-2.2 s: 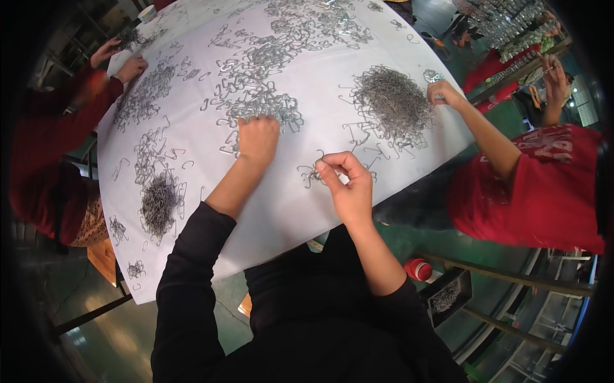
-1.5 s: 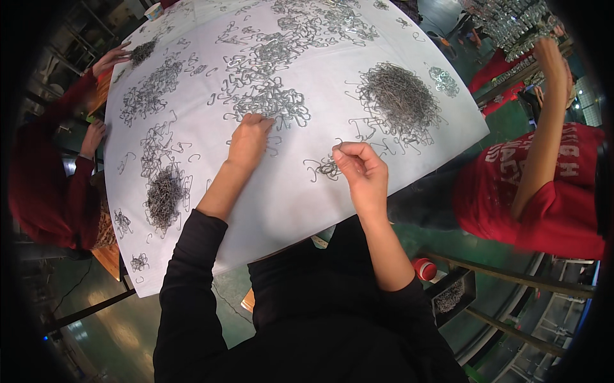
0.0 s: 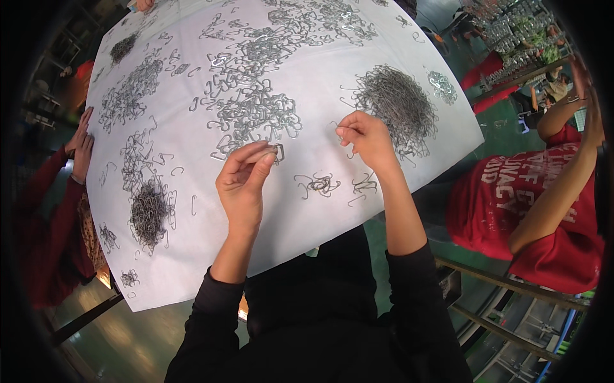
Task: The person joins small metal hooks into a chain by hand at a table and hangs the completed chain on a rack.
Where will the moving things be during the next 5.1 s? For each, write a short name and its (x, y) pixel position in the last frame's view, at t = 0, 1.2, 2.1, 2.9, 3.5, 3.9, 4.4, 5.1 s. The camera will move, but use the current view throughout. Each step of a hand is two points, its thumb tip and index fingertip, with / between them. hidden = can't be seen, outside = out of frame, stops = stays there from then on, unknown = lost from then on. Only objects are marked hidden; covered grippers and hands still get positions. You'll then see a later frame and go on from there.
chain of linked metal hooks: (336, 126) (333, 183) (358, 252) (349, 258) (343, 259) (340, 260) (335, 263) (332, 265)
left hand: (270, 158)/(262, 143) (275, 180)/(270, 162) (257, 167)/(242, 156) (267, 162)/(267, 149) (254, 146)/(253, 146) (236, 139)/(236, 140) (239, 144)/(237, 143) (242, 152)/(244, 152)
right hand: (340, 131)/(342, 129) (347, 178)/(343, 173) (372, 254)/(373, 249) (358, 262)/(357, 256) (352, 262)/(352, 257) (349, 264)/(349, 259) (346, 266)/(346, 260) (343, 266)/(342, 261)

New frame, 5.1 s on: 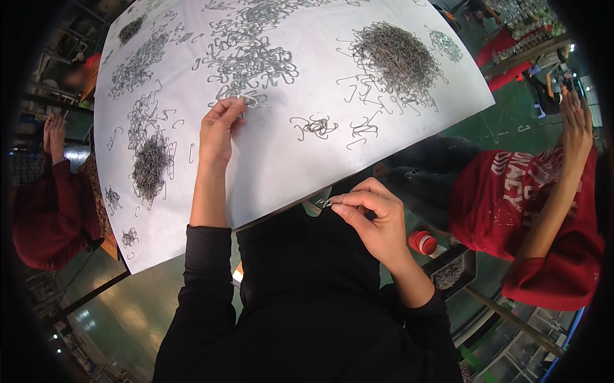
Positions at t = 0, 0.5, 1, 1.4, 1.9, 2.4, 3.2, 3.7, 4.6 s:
chain of linked metal hooks: (325, 204) (324, 205) (325, 202) (330, 199) (332, 193) (351, 191) (353, 183) (355, 179) (348, 189)
flat silver hook: hidden hidden hidden (257, 99) (297, 116) (358, 178) hidden hidden hidden
thin wire hook: hidden hidden hidden hidden hidden hidden (360, 104) (364, 179) hidden
left hand: (239, 99)/(241, 101) (230, 96)/(228, 97) (266, 104)/(250, 100) (265, 102)/(258, 99) (295, 103)/(294, 104) (350, 180)/(348, 172) (346, 187)/(349, 179) (349, 187)/(348, 168) (255, 127)/(254, 113)
right hand: (337, 207)/(336, 199) (337, 208)/(337, 199) (338, 205)/(338, 196) (342, 205)/(341, 198) (340, 200)/(338, 192) (349, 196)/(353, 187) (363, 109)/(369, 108) (373, 177)/(372, 175) (377, 190)/(382, 185)

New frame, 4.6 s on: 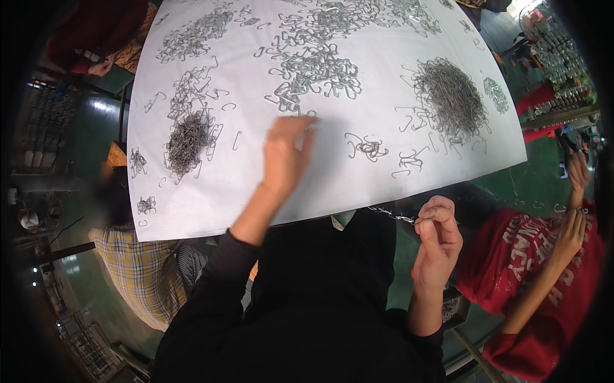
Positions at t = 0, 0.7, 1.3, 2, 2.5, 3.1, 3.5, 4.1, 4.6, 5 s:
chain of linked metal hooks: (393, 215) (385, 219) (387, 221) (384, 219) (395, 216) (403, 204) (401, 209) (402, 207) (410, 213) (405, 213)
flat silver hook: hidden hidden hidden hidden (313, 125) (405, 201) hidden hidden hidden hidden
thin wire hook: hidden hidden hidden hidden hidden hidden (452, 147) (439, 187) (422, 213) hidden
left hand: (311, 132)/(314, 119) (275, 102)/(263, 98) (271, 104)/(264, 97) (275, 99)/(266, 93) (307, 126)/(310, 121) (394, 202)/(395, 198) (392, 209)/(396, 205) (390, 209)/(393, 206) (393, 216)/(399, 210) (308, 133)/(308, 123)
right hand: (419, 223)/(424, 218) (407, 226)/(412, 222) (408, 230)/(413, 225) (405, 228)/(409, 222) (400, 222)/(405, 217) (393, 216)/(398, 207) (454, 152)/(457, 152) (447, 183)/(442, 182) (428, 214)/(431, 206) (433, 223)/(436, 219)

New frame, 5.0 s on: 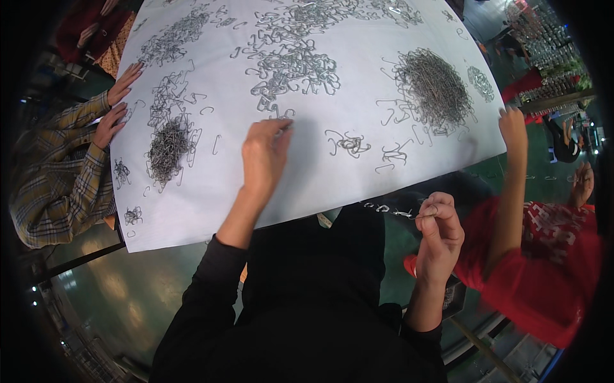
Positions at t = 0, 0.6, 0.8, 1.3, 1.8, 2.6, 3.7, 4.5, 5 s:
chain of linked metal hooks: (391, 211) (383, 211) (379, 214) (376, 211) (383, 214) (387, 209) (390, 206) (381, 214) (374, 217)
flat silver hook: hidden hidden (267, 104) (358, 154) (392, 196) hidden hidden hidden hidden
thin wire hook: hidden hidden hidden hidden hidden (409, 142) (400, 207) hidden hidden
left hand: (288, 132)/(287, 122) (273, 116)/(267, 111) (263, 109)/(260, 106) (354, 156)/(354, 151) (391, 199)/(396, 201) (381, 212)/(392, 208) (381, 209)/(388, 203) (284, 133)/(276, 114) (282, 126)/(282, 112)
right hand: (421, 219)/(425, 215) (410, 223)/(415, 217) (402, 224)/(406, 217) (395, 219)/(390, 214) (393, 221)/(389, 216) (416, 149)/(415, 145) (404, 212)/(405, 208) (403, 225)/(406, 219) (395, 227)/(399, 220)

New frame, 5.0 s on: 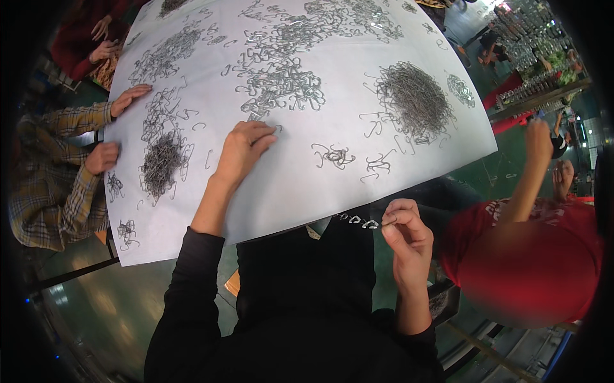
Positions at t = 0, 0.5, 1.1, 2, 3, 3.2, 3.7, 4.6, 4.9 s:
chain of linked metal hooks: (361, 222) (357, 222) (373, 209) (376, 211) (371, 220) (370, 218) (369, 222) (368, 225) (374, 218)
flat silver hook: (275, 130) (338, 181) hidden hidden hidden hidden hidden hidden hidden
flat silver hook: hidden (278, 132) (278, 132) (278, 132) (278, 132) (275, 131) (267, 133) (342, 170) (395, 210)
left hand: (270, 140)/(270, 127) (328, 176)/(337, 169) (369, 204)/(390, 199) (362, 213)/(386, 183) (268, 146)/(273, 127) (271, 143)/(275, 124) (268, 138)/(258, 131) (327, 167)/(335, 160) (379, 209)/(387, 199)
right hand: (381, 230)/(384, 224) (367, 228)/(370, 222) (376, 209)/(376, 200) (401, 218)/(394, 213) (400, 229)/(399, 225) (400, 228)/(398, 224) (392, 230)/(391, 226) (374, 231)/(375, 227) (372, 224)/(373, 220)

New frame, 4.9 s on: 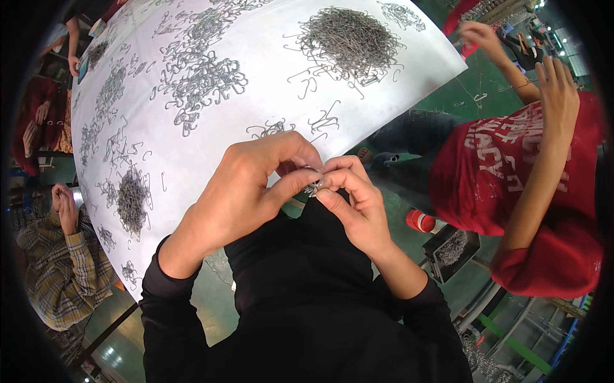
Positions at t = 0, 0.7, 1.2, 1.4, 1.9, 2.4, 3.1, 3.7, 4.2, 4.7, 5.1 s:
chain of linked metal hooks: (313, 189) hidden hidden hidden (320, 186) (304, 186) (304, 186) (306, 190) (305, 180) stops
thin wire hook: hidden (316, 70) (318, 90) (323, 131) (328, 184) hidden hidden hidden hidden hidden hidden
flat silver hook: hidden hidden hidden hidden hidden (187, 127) (205, 123) (294, 167) hidden hidden hidden
left hand: (308, 179)/(314, 165) (314, 196)/(322, 180) (307, 190)/(319, 175) (301, 189)/(314, 170) (308, 194)/(309, 152) (190, 131)/(183, 124) (201, 127)/(208, 121) (283, 162)/(293, 152) (290, 176)/(308, 165) (289, 198)/(307, 184) (291, 210)/(310, 194)
right hand: (318, 195)/(320, 190) (319, 70)/(320, 65) (322, 84)/(320, 86) (330, 136)/(327, 134) (333, 178)/(333, 172) (342, 185)/(348, 178) (325, 190)/(325, 182) (316, 191)/(313, 186) (350, 145)/(354, 124) (340, 99)/(340, 91) (321, 63)/(321, 62)

